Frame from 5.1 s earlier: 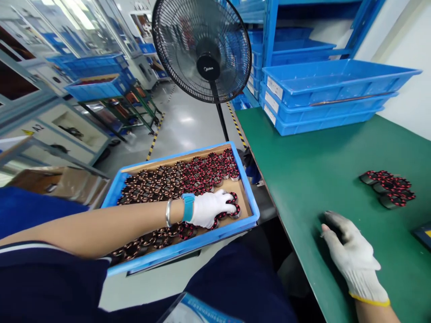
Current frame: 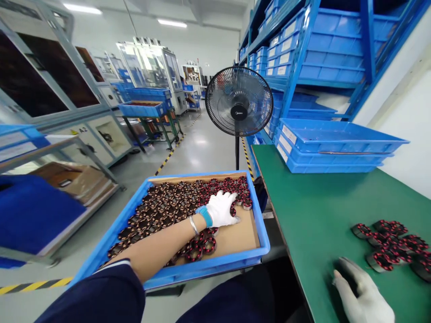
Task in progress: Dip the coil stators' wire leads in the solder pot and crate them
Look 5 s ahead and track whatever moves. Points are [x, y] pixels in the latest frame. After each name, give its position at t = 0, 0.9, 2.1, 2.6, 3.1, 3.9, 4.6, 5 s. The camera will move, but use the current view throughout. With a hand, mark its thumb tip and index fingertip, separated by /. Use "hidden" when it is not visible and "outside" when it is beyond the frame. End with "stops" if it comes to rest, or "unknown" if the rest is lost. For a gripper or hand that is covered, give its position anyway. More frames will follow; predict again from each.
bunch of red-wound coil stators: [226, 200] [225, 206] hidden [362, 243] [367, 243] stops
left hand: [239, 220]/[236, 195] [235, 224]/[231, 209] unknown
right hand: [336, 272]/[339, 261] [336, 274]/[339, 262] [283, 239]/[289, 222] [377, 256]/[406, 260] unknown

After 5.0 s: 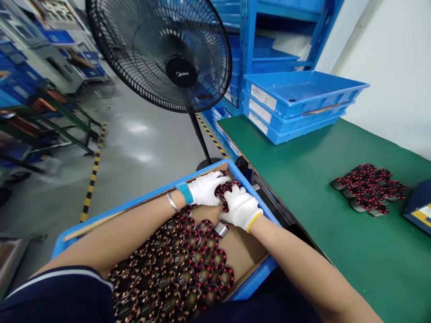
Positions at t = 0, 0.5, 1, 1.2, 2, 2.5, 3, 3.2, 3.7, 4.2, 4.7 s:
bunch of red-wound coil stators: [226, 191] [229, 181] [347, 218] [366, 216] [351, 200] stops
bunch of red-wound coil stators: [195, 233] [195, 233] [195, 233] [195, 233] [191, 204] [186, 209] [189, 213] [192, 215] [201, 220] [204, 214] [208, 212]
single steel-sided coil stator: [221, 230] [221, 230] [221, 230] [221, 230] [221, 230] [225, 213] [217, 209] [217, 209] [217, 211] hidden hidden
left hand: [222, 199]/[232, 181] [226, 188]/[236, 167] [350, 221]/[353, 208] [367, 221]/[375, 200] [194, 202]/[197, 184] [183, 220]/[191, 190] [184, 221]/[197, 195] [188, 219]/[200, 196] [194, 222]/[206, 202] [194, 219]/[209, 200] [201, 225]/[219, 194]
right hand: [221, 217]/[227, 199] [226, 211]/[234, 188] [342, 233]/[351, 224] [360, 228]/[370, 221] [239, 233]/[233, 220] [228, 221]/[226, 219] [221, 250]/[211, 216] [216, 262]/[204, 222] [214, 250]/[208, 219] [213, 244]/[210, 198] [215, 234]/[220, 188]

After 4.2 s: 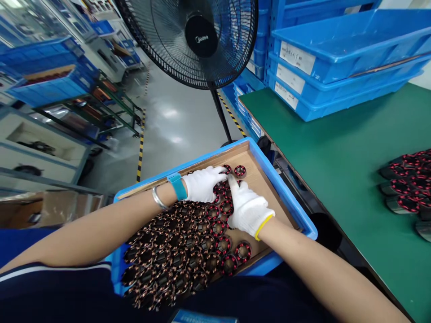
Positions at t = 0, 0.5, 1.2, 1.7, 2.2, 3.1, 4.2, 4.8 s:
bunch of red-wound coil stators: [224, 192] [227, 191] [226, 193] [232, 192] [231, 194] [236, 192] [310, 179] [406, 211]
left hand: [215, 196]/[229, 180] [221, 202]/[239, 174] [219, 203]/[234, 175] [229, 206]/[241, 177] [211, 201]/[226, 189] [232, 209]/[236, 182] [308, 198]/[321, 178] [392, 212]/[400, 205]
right hand: [232, 221]/[230, 177] [234, 212]/[240, 169] [235, 216]/[238, 173] [243, 214]/[245, 180] [243, 213]/[244, 182] [243, 206]/[245, 179] [321, 198]/[334, 166] [401, 226]/[422, 204]

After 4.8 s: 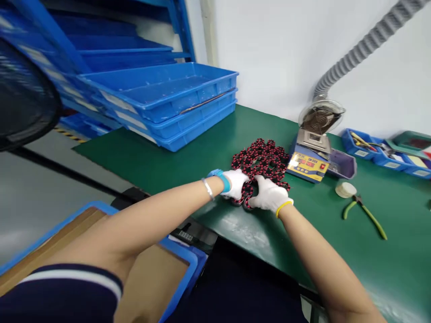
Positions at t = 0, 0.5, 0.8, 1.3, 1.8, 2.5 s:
left hand: [239, 198]/[245, 188] [103, 257]/[122, 220] outside outside outside outside/[103, 320]
right hand: [247, 203]/[254, 180] [207, 226]/[204, 199] [112, 276]/[94, 273] outside outside outside

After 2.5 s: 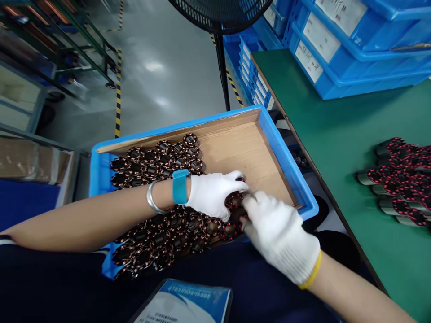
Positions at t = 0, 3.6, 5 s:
bunch of red-wound coil stators: [235, 210] [336, 201] [418, 248]
left hand: [228, 214]/[249, 190] [335, 206]/[349, 197] outside
right hand: [248, 218]/[249, 211] [403, 245]/[389, 239] outside

